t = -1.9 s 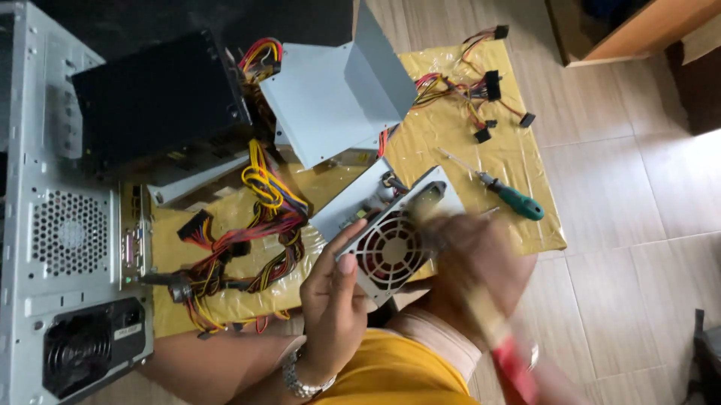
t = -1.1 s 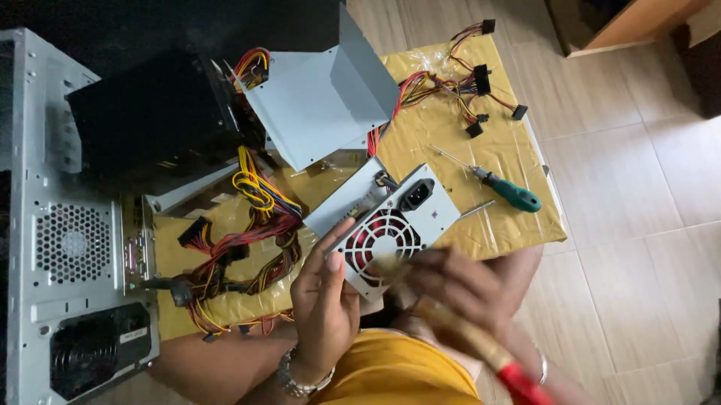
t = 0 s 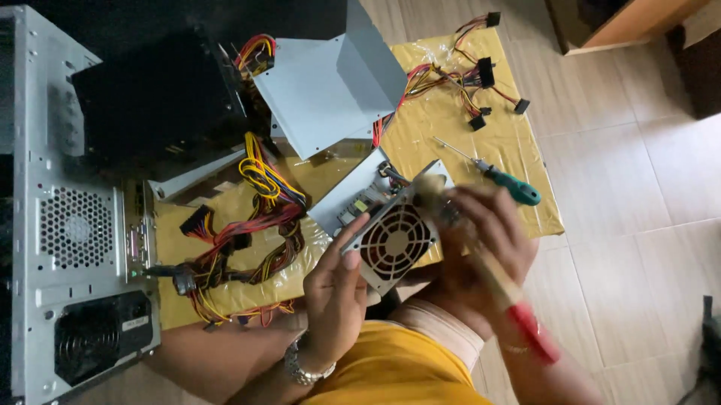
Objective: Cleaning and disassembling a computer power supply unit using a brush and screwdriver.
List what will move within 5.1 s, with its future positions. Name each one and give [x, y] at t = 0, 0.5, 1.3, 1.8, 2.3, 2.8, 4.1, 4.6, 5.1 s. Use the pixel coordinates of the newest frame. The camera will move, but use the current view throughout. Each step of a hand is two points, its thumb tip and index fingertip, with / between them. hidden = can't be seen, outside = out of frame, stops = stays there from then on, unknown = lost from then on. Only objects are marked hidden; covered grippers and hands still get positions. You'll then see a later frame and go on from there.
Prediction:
open grey power supply unit: [381, 216] [384, 216] [386, 226] [370, 242] [371, 252] [373, 252] [363, 261] stops
wooden paintbrush with red tip: [487, 268] [444, 332] [551, 262] [459, 238] [427, 242] [435, 241] [435, 243] [437, 234] [426, 236]
left hand: [358, 258]/[362, 216] [343, 252]/[353, 216] [383, 292]/[391, 255] [356, 315]/[348, 274] [362, 308]/[356, 278] [362, 306]/[357, 281] [353, 319]/[355, 294] stops
right hand: [434, 213]/[446, 200] [393, 302]/[396, 280] [483, 208]/[500, 195] [426, 245]/[426, 222] [416, 266]/[410, 264] [419, 258]/[411, 252] [415, 259]/[407, 232] [425, 252]/[413, 241] [403, 246]/[399, 231]

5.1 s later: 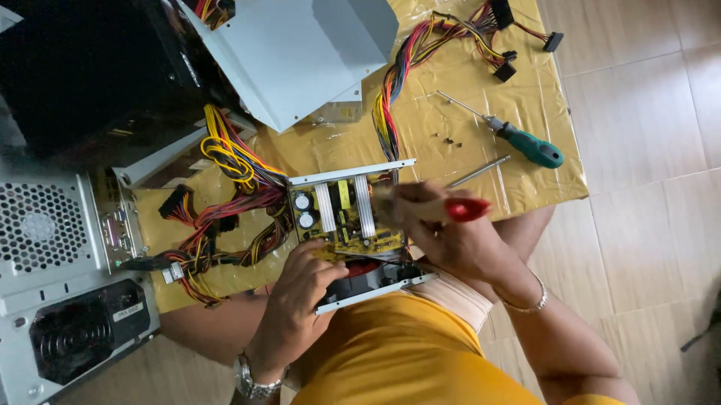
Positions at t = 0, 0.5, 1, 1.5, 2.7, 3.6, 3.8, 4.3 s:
open grey power supply unit: [354, 233] [352, 234] [354, 236] [354, 237] [358, 239] [350, 242] [359, 248] [351, 250]
wooden paintbrush with red tip: [428, 209] [420, 226] [427, 229] [432, 226] [437, 248] [409, 233] [424, 219] [417, 218]
left hand: [346, 293]/[346, 271] [336, 297]/[351, 275] [332, 302]/[356, 278] [337, 298]/[355, 274] [333, 292]/[350, 275] [363, 295]/[368, 270] [369, 300]/[374, 276] [360, 301]/[364, 281]
right hand: [401, 221]/[396, 204] [404, 233]/[406, 218] [414, 253]/[401, 235] [396, 236]/[394, 214] [417, 267]/[402, 252] [380, 249]/[377, 239] [386, 222]/[389, 206] [389, 231]/[383, 214]

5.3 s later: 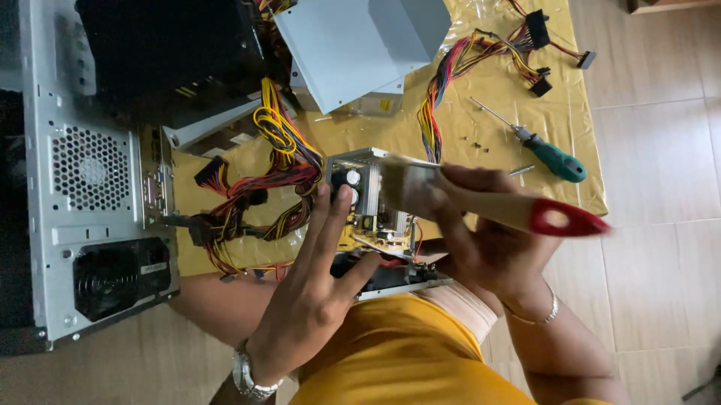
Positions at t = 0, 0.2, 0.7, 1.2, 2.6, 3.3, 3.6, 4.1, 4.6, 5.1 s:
open grey power supply unit: [381, 226] [377, 224] [372, 225] [376, 225] [372, 225] [376, 240] [372, 240] [380, 236] [396, 234] [403, 231]
wooden paintbrush with red tip: [484, 204] [459, 213] [476, 198] [487, 194] [431, 251] [470, 256] [478, 259] [510, 267] [487, 252] [458, 230]
left hand: [363, 271]/[376, 253] [365, 272]/[380, 247] [356, 275]/[373, 255] [366, 304]/[286, 207] [392, 296]/[334, 197] [382, 302]/[339, 223] [377, 300]/[334, 225] [396, 307]/[313, 208] [422, 296]/[338, 213] [435, 291]/[362, 204]
right hand: [437, 204]/[447, 178] [414, 224]/[413, 197] [442, 201]/[440, 184] [459, 201]/[454, 184] [400, 265]/[381, 248] [446, 267]/[431, 254] [443, 268]/[431, 243] [472, 275]/[464, 248] [446, 256]/[436, 223] [417, 238]/[415, 215]

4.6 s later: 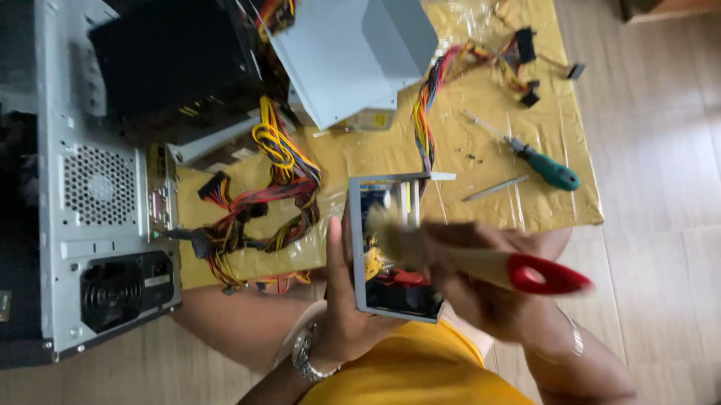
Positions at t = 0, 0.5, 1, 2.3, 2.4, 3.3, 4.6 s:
open grey power supply unit: [390, 247] [396, 244] [393, 242] [366, 245] [365, 243] [368, 243] [360, 243]
wooden paintbrush with red tip: [473, 262] [442, 241] [489, 228] [411, 286] [402, 269] [442, 246] [452, 232]
left hand: [417, 307]/[334, 228] [429, 302]/[357, 219] [422, 303]/[347, 217] [383, 309]/[331, 226] [380, 307]/[326, 224] [373, 307]/[364, 270] [328, 316]/[345, 282]
right hand: [435, 267]/[424, 235] [405, 249]/[402, 227] [452, 246]/[440, 220] [376, 281]/[369, 259] [382, 275]/[375, 254] [405, 253]/[400, 237] [427, 239]/[422, 225]

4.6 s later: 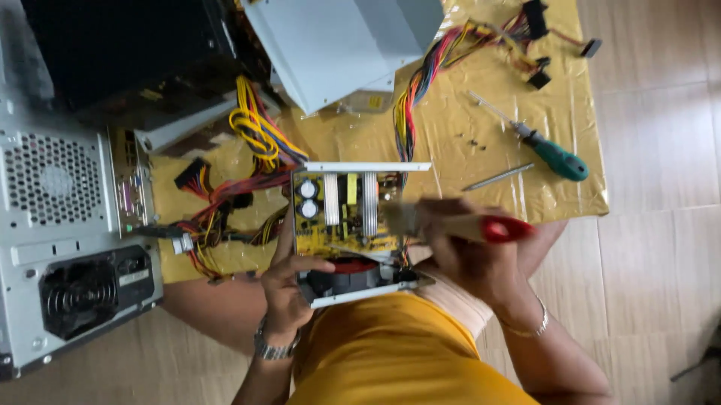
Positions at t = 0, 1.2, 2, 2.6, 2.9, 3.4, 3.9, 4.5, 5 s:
open grey power supply unit: [354, 233] [349, 234] [358, 232] [353, 238] [352, 243] [353, 253] [357, 262] [370, 263] [366, 261]
wooden paintbrush with red tip: [456, 225] [458, 196] [439, 234] [422, 258] [421, 276] [402, 298] [427, 291] [498, 261] [456, 255]
left hand: [319, 313]/[337, 273] [355, 291]/[335, 264] [358, 292]/[340, 262] [355, 291]/[350, 274] [366, 285]/[352, 282] [351, 285]/[342, 270] [370, 299]/[356, 304] [385, 307]/[366, 301] [380, 299]/[356, 293]
right hand: [428, 232]/[423, 217] [437, 203]/[434, 213] [406, 238]/[406, 236] [414, 249]/[392, 248] [401, 265]/[388, 254] [378, 294]/[372, 274] [393, 281]/[397, 264] [416, 261]/[442, 233] [414, 245]/[416, 226]

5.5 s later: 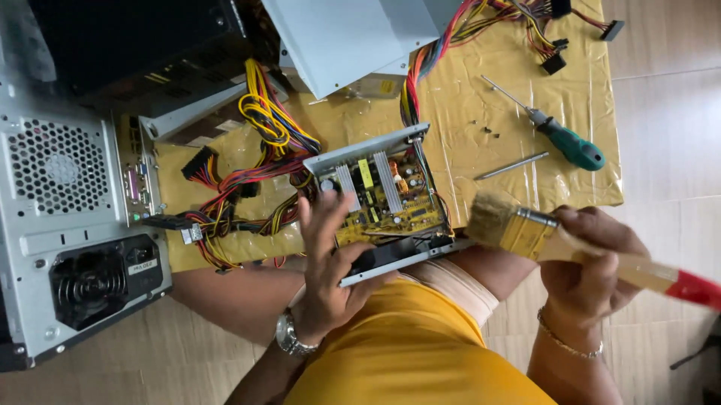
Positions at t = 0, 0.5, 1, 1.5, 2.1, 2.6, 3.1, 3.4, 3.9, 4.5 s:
open grey power supply unit: [381, 202] [395, 188] [406, 190] [413, 189] [410, 194] [405, 186] [416, 168] [418, 167] [438, 175] [438, 175]
wooden paintbrush with red tip: [591, 255] [555, 300] [460, 320] [449, 325] [663, 141] [587, 55] [555, 71] [558, 61] stops
green-handled screwdriver: [548, 126] [548, 126] [548, 126] [548, 126] [548, 126] [548, 126] [548, 126] [544, 115] [523, 242] [441, 292]
left hand: [399, 273]/[376, 251] [369, 250]/[385, 213] [357, 247]/[385, 209] [357, 240]/[389, 205] [363, 264]/[382, 231] [369, 251]/[383, 227] [395, 241]/[393, 202] [391, 242]/[391, 203] [389, 275]/[387, 245] [429, 298]/[444, 292]
right hand: [592, 246]/[574, 239] [505, 270]/[521, 254] [442, 296]/[432, 274] [424, 302]/[421, 282] [621, 134]/[682, 89] [657, 45]/[652, 28] [565, 86]/[574, 71] [529, 127]/[548, 102] [539, 258]/[516, 239] [433, 297]/[420, 276]

